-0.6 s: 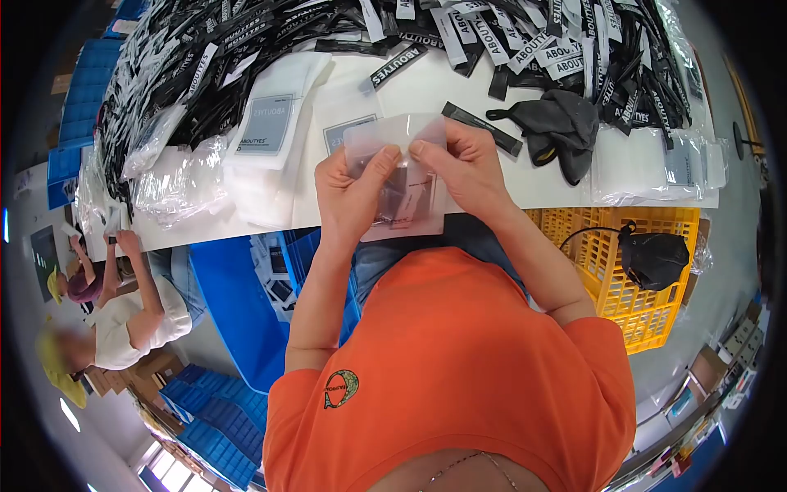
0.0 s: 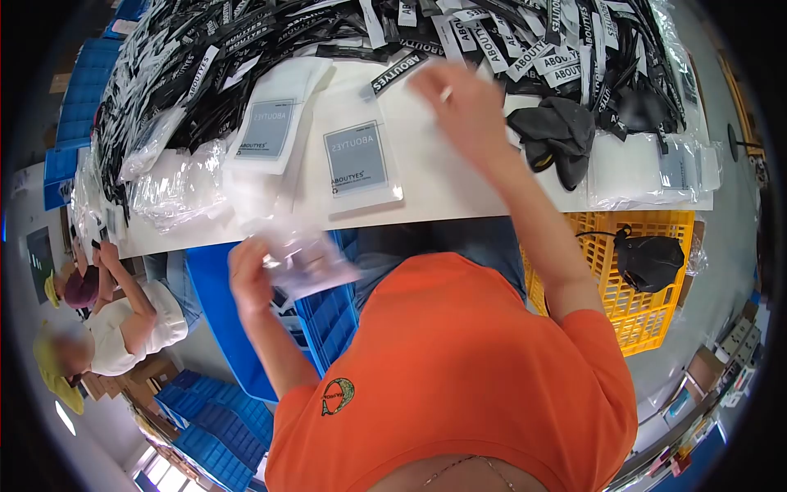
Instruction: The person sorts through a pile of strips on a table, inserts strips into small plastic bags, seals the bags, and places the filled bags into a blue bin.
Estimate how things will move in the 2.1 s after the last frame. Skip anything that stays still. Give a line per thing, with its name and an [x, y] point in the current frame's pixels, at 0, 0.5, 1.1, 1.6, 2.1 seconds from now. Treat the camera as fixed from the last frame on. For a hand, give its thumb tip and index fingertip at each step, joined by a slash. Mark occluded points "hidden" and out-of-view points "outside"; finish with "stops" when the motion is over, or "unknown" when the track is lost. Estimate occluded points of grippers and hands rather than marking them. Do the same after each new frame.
empty plastic bag with grey label: [358, 160] [359, 157] [382, 196] [411, 223] [407, 233]
folded black and white strips: [469, 128] [460, 125] [423, 124] [442, 125] [417, 148]
left hand: [257, 248]/[262, 237] [352, 147]/[340, 124] [375, 157]/[361, 135] [394, 166]/[391, 162] [359, 156]/[391, 141]
right hand: [414, 87]/[425, 82] [473, 127]/[482, 115] [405, 138]/[412, 132] [408, 142]/[408, 139] [396, 149]/[402, 131]

